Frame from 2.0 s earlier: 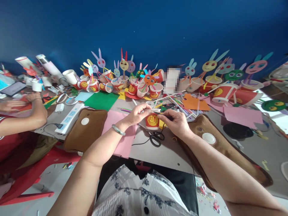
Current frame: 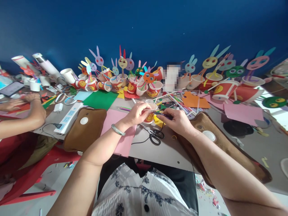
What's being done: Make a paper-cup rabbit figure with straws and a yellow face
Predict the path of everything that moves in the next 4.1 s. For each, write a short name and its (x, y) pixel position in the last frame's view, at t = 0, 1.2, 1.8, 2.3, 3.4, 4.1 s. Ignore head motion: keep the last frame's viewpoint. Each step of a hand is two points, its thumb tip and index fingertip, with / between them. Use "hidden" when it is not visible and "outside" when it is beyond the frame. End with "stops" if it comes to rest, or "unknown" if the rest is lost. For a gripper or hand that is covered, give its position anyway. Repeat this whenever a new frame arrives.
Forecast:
red paper cup with gold emblem: (148, 116) (153, 118) (153, 119) (153, 119) (149, 121) (151, 125)
left hand: (153, 110)/(151, 112) (156, 108)/(152, 110) (154, 108)/(152, 111) (156, 110)/(155, 110) (156, 111)/(156, 110) (154, 117)/(154, 117)
right hand: (158, 115)/(164, 119) (159, 113)/(164, 117) (157, 118)/(162, 120) (157, 113)/(167, 116) (157, 113)/(157, 116) (155, 116)/(158, 119)

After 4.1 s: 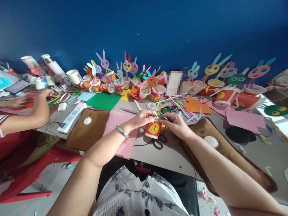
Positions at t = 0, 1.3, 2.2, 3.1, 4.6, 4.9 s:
left hand: (157, 120)/(156, 120) (161, 122)/(156, 121) (161, 123)/(155, 121) (161, 120)/(155, 119) (149, 98)/(149, 97) (149, 97)/(149, 99)

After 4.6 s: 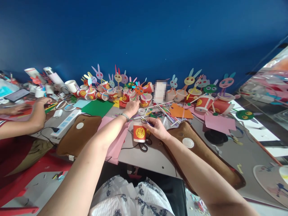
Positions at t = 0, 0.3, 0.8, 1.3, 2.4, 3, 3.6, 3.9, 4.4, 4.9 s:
red paper cup with gold emblem: (140, 132) (140, 133) (140, 132) (139, 132) (139, 131) (139, 131) (139, 131) (139, 131) (141, 130) (136, 123)
yellow paper rabbit face: hidden hidden (122, 118) (118, 125) (118, 125) (118, 129) (120, 128) (117, 125) (111, 120) (111, 120)
left hand: (138, 104)/(139, 103) (138, 104)/(138, 106) (118, 115)/(121, 115) (117, 121)/(121, 120) (118, 120)/(120, 121) (115, 125)/(114, 127) (119, 127)/(121, 127) (135, 116)/(138, 118) (142, 126)/(142, 125) (136, 118)/(136, 119)

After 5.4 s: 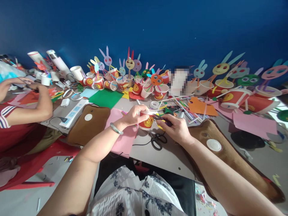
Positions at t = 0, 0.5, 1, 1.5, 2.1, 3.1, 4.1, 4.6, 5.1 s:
red paper cup with gold emblem: (147, 121) (144, 122) (142, 123) (141, 125) (142, 126) (148, 121) (154, 121) (154, 121) (156, 119)
small dark-handled craft scissors: (162, 119) (161, 122) (159, 124) (160, 125) (161, 124) (162, 120) (164, 118) (165, 118) (167, 112)
left hand: (149, 116)/(146, 117) (146, 118)/(145, 117) (145, 120)/(142, 119) (145, 121)/(144, 120) (145, 120)/(145, 119) (151, 115)/(148, 116) (155, 113)/(153, 115) (155, 114)/(153, 115) (155, 113)/(155, 113)
right hand: (158, 120)/(158, 119) (157, 123)/(158, 120) (155, 124)/(158, 126) (155, 126)/(158, 129) (155, 124)/(160, 129) (157, 120)/(161, 124) (159, 118)/(163, 123) (159, 118)/(164, 123) (164, 113)/(168, 120)

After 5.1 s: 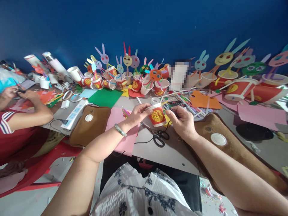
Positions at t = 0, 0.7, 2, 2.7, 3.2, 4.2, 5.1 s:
red paper cup with gold emblem: (157, 116) (158, 111) (157, 100) (159, 100) (156, 98) (151, 97) (153, 97)
small dark-handled craft scissors: (168, 108) (171, 113) hidden (159, 116) (163, 114) (165, 112) (166, 112)
left hand: (155, 110)/(156, 109) (152, 108)/(150, 107) (151, 106)/(148, 107) (152, 107)/(153, 108) (152, 109)/(154, 108) (155, 110)/(153, 109) (155, 110)/(156, 110)
right hand: (165, 109)/(170, 116) (158, 113)/(172, 116) unknown

